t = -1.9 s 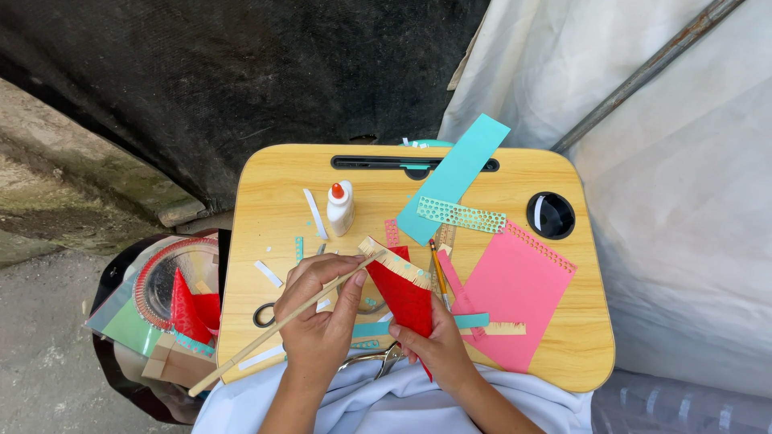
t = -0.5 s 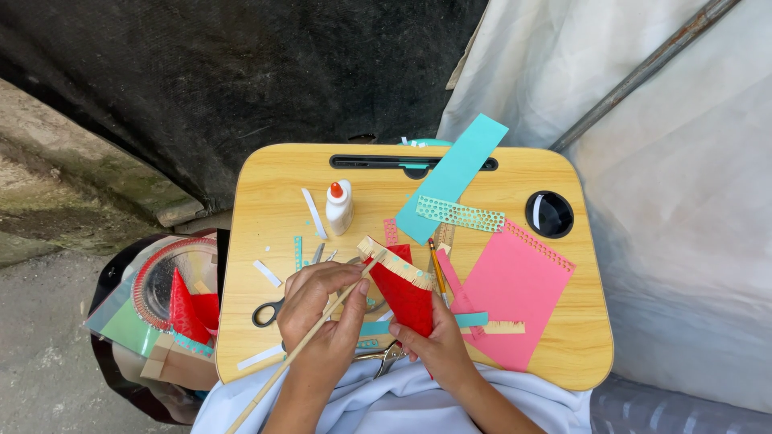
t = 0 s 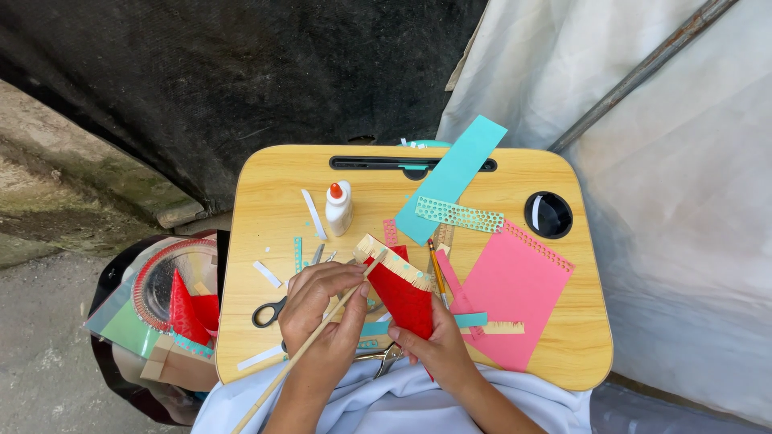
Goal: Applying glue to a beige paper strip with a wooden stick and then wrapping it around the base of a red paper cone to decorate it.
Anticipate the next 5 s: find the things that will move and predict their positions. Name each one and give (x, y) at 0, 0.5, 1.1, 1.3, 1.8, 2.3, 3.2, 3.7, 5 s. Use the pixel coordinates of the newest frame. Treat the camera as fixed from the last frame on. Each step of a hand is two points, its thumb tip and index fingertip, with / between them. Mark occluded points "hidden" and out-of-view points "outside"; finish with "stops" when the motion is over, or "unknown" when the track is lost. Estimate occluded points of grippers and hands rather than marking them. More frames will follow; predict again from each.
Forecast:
red paper cone with beige fringe: (404, 293) (403, 293) (403, 294) (396, 304) (384, 313) (399, 322) (409, 334) (409, 334) (444, 301)
long wooden stick: (312, 339) (306, 341) (250, 322) (299, 314) (310, 325) (310, 327) (361, 360) (362, 360) (270, 316)
left hand: (367, 291)/(364, 282) (364, 295)/(364, 286) (309, 280)/(316, 270) (329, 269)/(326, 252) (358, 307)/(343, 280) (367, 302)/(346, 273) (400, 337)/(388, 332) (399, 337)/(390, 332) (342, 284)/(337, 268)
right hand: (394, 332)/(402, 295) (394, 332)/(402, 295) (397, 334)/(396, 307) (398, 348)/(389, 318) (408, 358)/(395, 271) (405, 321)/(411, 250) (409, 332)/(409, 288) (408, 333)/(410, 289) (452, 297)/(458, 256)

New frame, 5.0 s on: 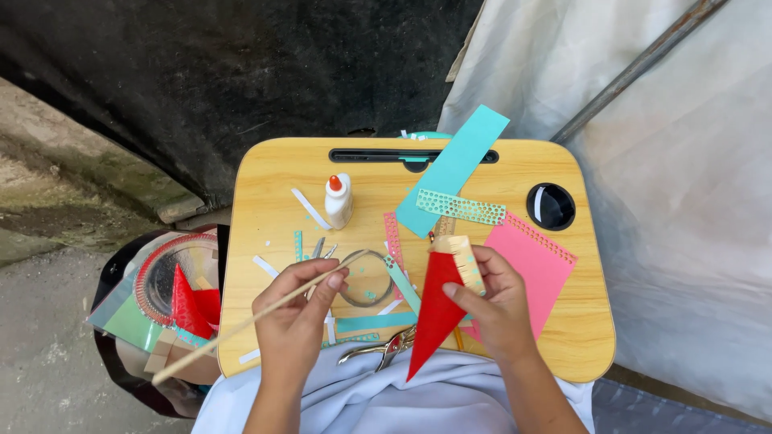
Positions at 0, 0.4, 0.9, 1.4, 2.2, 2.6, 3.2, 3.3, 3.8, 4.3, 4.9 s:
red paper cone with beige fringe: (443, 295) (450, 295) (443, 301) (426, 311) (418, 321) (418, 323) stops
long wooden stick: (268, 312) (313, 283) (330, 290) (290, 277) (339, 344) (350, 343) (351, 346) (346, 344) (288, 313) (332, 347) (341, 352)
left hand: (340, 280)/(335, 263) (352, 294)/(351, 293) (356, 299)/(353, 304) (318, 273)/(318, 268) (401, 318)/(383, 312) (406, 316)/(392, 309) (407, 313)/(395, 309) (408, 313)/(393, 306) (379, 302)/(370, 289) (405, 314)/(389, 308) (404, 318)/(392, 311)
right hand: (451, 291)/(456, 251) (459, 288)/(465, 250) (449, 294)/(454, 257) (433, 305)/(435, 263) (422, 320)/(424, 270) (423, 326)/(423, 271) stops

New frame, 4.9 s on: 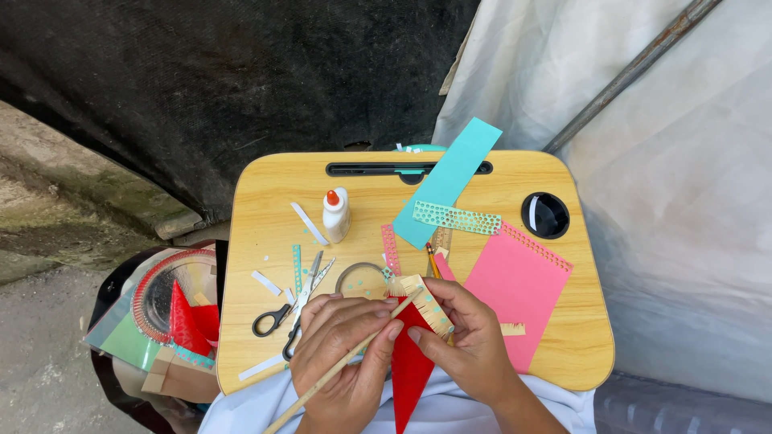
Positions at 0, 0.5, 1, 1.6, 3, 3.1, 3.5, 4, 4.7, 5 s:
red paper cone with beige fringe: (414, 338) (414, 338) (414, 338) (429, 329) (425, 332) (424, 332) (416, 339) (416, 345) stops
long wooden stick: (341, 364) (295, 362) (320, 362) (260, 324) (313, 311) (298, 306) (278, 305) (338, 362) (349, 369) (343, 371)
left hand: (403, 329)/(391, 322) (395, 322)/(379, 313) (400, 325)/(383, 319) (338, 297)/(333, 289) (339, 302)/(338, 301) (339, 300)/(336, 297) (338, 300)/(333, 292) (400, 319)/(390, 313) (398, 323)/(393, 321) (398, 325)/(388, 321)
right hand: (417, 338)/(419, 285) (417, 339)/(419, 285) (418, 339)/(419, 285) (436, 321)/(438, 271) (431, 320)/(433, 273) (431, 321)/(435, 273) (421, 334)/(421, 282) (418, 341)/(418, 288) stops

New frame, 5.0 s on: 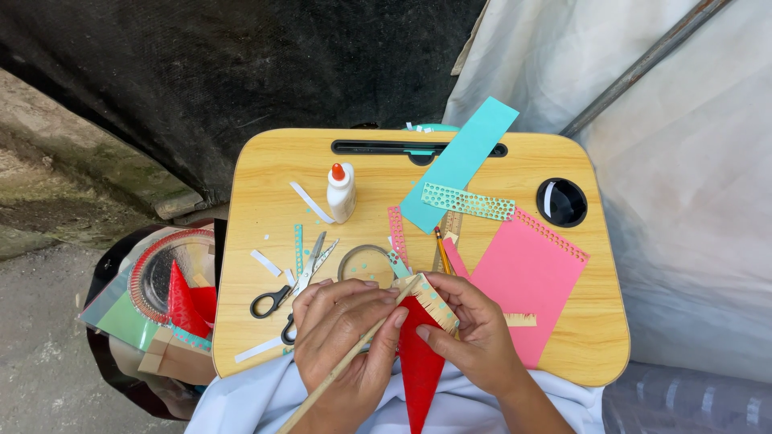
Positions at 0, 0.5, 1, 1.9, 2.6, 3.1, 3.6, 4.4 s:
long wooden stick: (347, 360) (290, 350) (316, 359) (284, 349) (343, 361) (322, 360) (347, 364) (338, 331)
left hand: (407, 313)/(397, 308) (391, 310)/(380, 299) (400, 314)/(389, 305) (387, 321)/(376, 312) (408, 329)/(397, 322) (403, 328)/(394, 318) (409, 331)/(399, 327) (386, 307)/(375, 275)
right hand: (426, 337)/(424, 279) (426, 338)/(425, 279) (426, 340)/(425, 281) (430, 351)/(431, 290) (429, 348)/(430, 292) (429, 350)/(430, 293) (429, 350)/(430, 293) (418, 347)/(422, 288)

